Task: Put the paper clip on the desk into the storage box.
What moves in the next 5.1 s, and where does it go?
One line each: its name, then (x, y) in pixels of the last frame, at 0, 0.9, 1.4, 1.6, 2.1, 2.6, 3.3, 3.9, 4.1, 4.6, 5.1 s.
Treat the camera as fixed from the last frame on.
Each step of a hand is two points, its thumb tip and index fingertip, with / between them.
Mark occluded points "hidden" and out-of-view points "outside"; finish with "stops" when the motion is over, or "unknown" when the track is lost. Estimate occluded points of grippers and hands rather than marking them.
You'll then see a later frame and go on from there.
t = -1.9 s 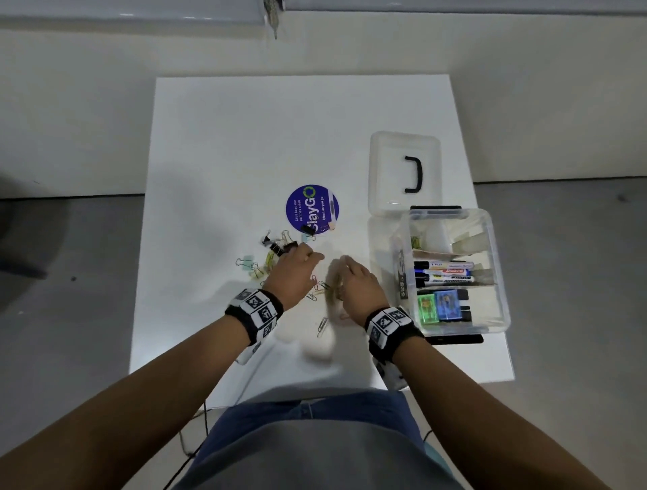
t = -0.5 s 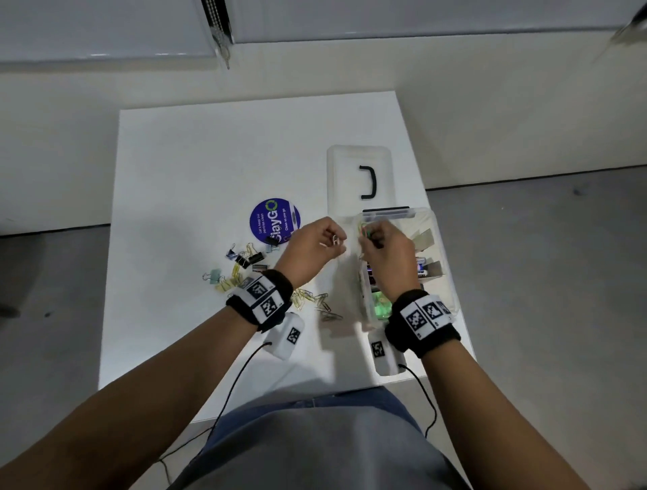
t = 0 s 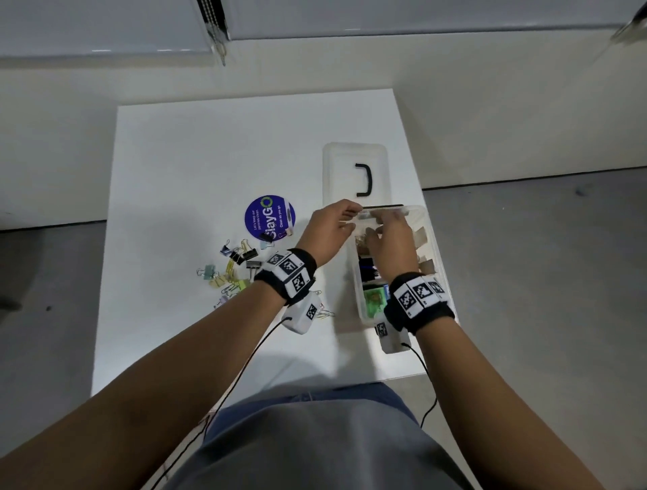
bunch of colored paper clips: (286, 291) (298, 291) (298, 290) (320, 260) (380, 225) (366, 240) stops
left hand: (350, 226)/(358, 212) (285, 301)/(286, 286) (271, 292)/(276, 288) (295, 269)/(296, 263) (364, 230)/(371, 219) (272, 295)/(268, 279) (274, 297)/(280, 289) (277, 295)/(280, 288) (278, 291)/(285, 279) (278, 287)/(282, 287) (361, 230)/(362, 228)
right hand: (372, 230)/(369, 215) (303, 299)/(303, 285) (313, 286)/(308, 282) (323, 265)/(324, 265) (390, 234)/(381, 219) (308, 276)/(312, 253) (297, 305)/(315, 282) (310, 290)/(306, 281) (315, 287)/(311, 280) (371, 225)/(366, 219) (389, 214)/(388, 210)

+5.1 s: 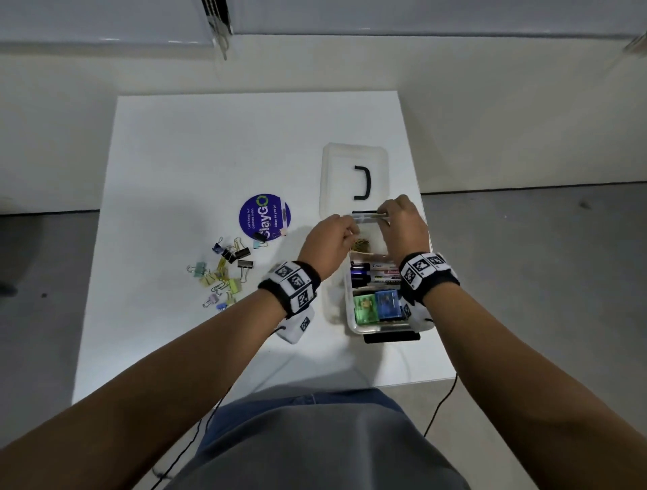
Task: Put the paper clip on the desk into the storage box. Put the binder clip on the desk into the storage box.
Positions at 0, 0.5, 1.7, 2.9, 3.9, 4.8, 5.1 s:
left hand: (354, 235)/(355, 233) (290, 262)/(289, 262) (271, 306)/(272, 303) (351, 239)/(356, 227) (200, 288)/(198, 282) (218, 286)/(216, 272) (212, 280)/(216, 271)
right hand: (384, 220)/(383, 215) (338, 242)/(329, 235) (302, 294)/(302, 285) (377, 232)/(372, 223) (253, 285)/(246, 274) (257, 260)/(257, 256) (360, 224)/(360, 221)

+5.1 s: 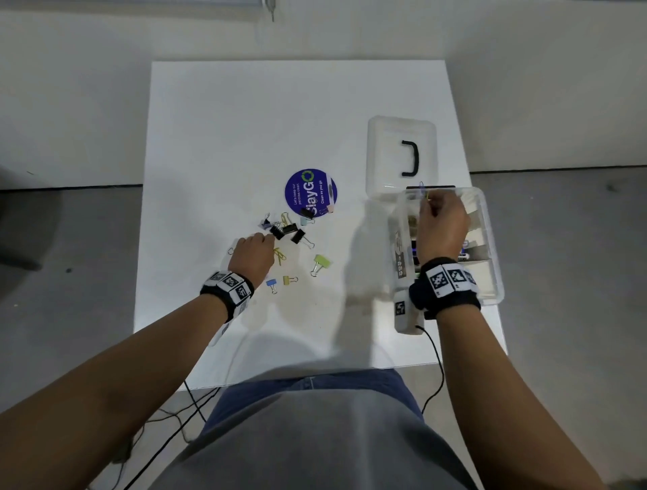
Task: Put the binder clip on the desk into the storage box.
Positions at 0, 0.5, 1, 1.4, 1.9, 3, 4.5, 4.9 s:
black binder clip: (298, 236) (298, 237) (314, 258) (314, 258) (314, 258) (314, 258) (314, 258) (319, 275)
left hand: (263, 256)/(265, 247) (262, 247)/(281, 231) (259, 240)/(273, 229) (270, 260)/(281, 248) (271, 262)/(283, 252) (308, 238)/(310, 230) (257, 263)/(250, 255) (261, 281)/(264, 273)
right hand: (427, 199)/(426, 196) (308, 231)/(295, 221) (316, 237)/(313, 229) (290, 225)/(291, 213) (323, 233)/(323, 235) (361, 224)/(356, 217) (422, 200)/(423, 188) (325, 281)/(323, 255)

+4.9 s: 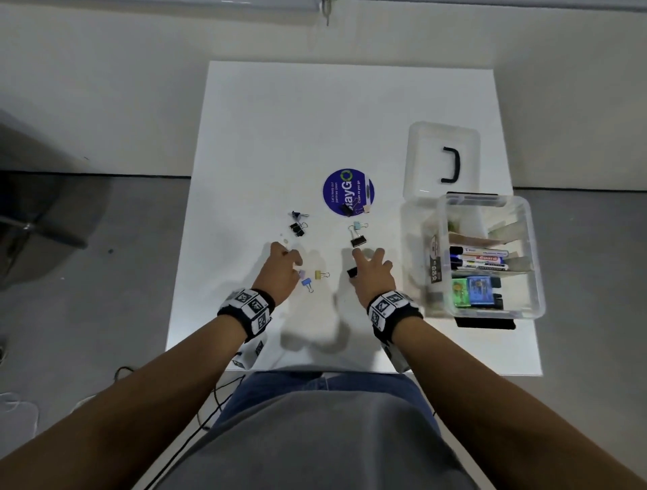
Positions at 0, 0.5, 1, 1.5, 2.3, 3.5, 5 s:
black binder clip: (353, 272) (367, 259) (431, 242) (521, 220) hidden hidden hidden
black binder clip: (358, 241) (358, 241) (358, 241) (358, 241) (358, 241) (419, 213) hidden
black binder clip: (297, 229) (297, 229) (297, 229) (297, 229) hidden (381, 227) hidden
lime green binder clip: (363, 263) (357, 262) (420, 241) (509, 211) hidden hidden hidden
small dark blue binder clip: (296, 215) (296, 215) (296, 215) (296, 215) (296, 215) (381, 225) hidden
left hand: (294, 272)/(298, 266) (302, 252)/(312, 245) (324, 259)/(328, 258) (452, 210)/(452, 196) (357, 200)/(354, 180) (398, 234)/(392, 224) (302, 268)/(298, 271)
right hand: (357, 279)/(357, 253) (376, 262)/(373, 251) (366, 281)/(356, 259) (497, 220)/(497, 208) (407, 225)/(399, 206) (419, 217)/(419, 217) (364, 250)/(365, 236)

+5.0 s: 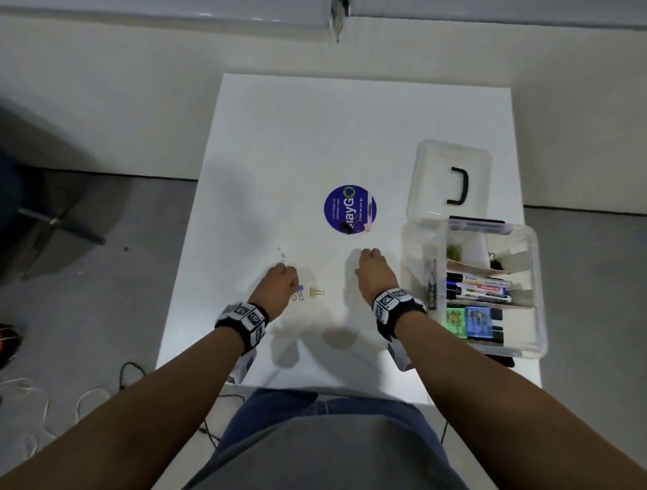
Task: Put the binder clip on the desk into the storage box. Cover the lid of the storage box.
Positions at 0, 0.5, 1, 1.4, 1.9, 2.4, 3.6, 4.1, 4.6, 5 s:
clear plastic storage box: (488, 286) (488, 286) (488, 286) (488, 286) (488, 286) (488, 286) (488, 286) (489, 290) (427, 285) (375, 263)
black binder clip: (347, 228) (347, 228) (345, 237) (389, 235) (529, 248) hidden hidden hidden hidden hidden
small blue binder clip: (299, 290) (288, 286) (318, 274) (345, 263) (521, 243) hidden hidden hidden hidden hidden
small yellow binder clip: (315, 292) (315, 292) (315, 292) hidden hidden hidden (453, 237) hidden hidden hidden
small pink binder clip: (367, 227) (367, 227) (367, 227) (367, 227) (367, 227) hidden (512, 236) hidden hidden hidden
bunch of colored paper clips: (454, 253) (454, 253) (454, 253) (454, 253) hidden hidden hidden hidden (379, 270) (332, 280)
left hand: (297, 284)/(292, 287) (285, 271)/(294, 277) (294, 296)/(285, 291) (355, 264)/(349, 262) (512, 246)/(519, 242) (399, 226)/(405, 224) (463, 243)/(463, 232) (493, 234)/(510, 224) (400, 216)/(418, 208) (323, 220)/(335, 214)
right hand: (361, 269)/(364, 255) (366, 220)/(380, 218) (348, 239)/(348, 227) (383, 237)/(385, 229) (523, 258)/(517, 243) (446, 229)/(437, 220) (494, 231)/(489, 225) (531, 280)/(535, 268) (457, 244)/(445, 234) (455, 231)/(457, 225)

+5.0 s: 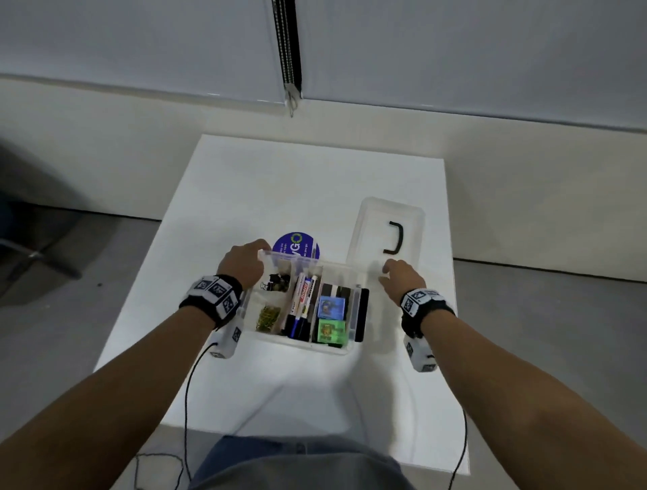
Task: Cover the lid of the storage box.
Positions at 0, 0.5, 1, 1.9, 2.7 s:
clear lid with black handle: (386, 236) (388, 247) (381, 226) (302, 291) (297, 286)
left hand: (256, 260)/(269, 255) (258, 251)/(261, 252) (330, 226)/(329, 222) (256, 266)/(247, 264) (271, 273)/(245, 246)
right hand: (382, 277)/(386, 272) (389, 287)/(388, 276) (368, 251)/(372, 254) (346, 292)/(367, 281) (319, 285)/(345, 262)

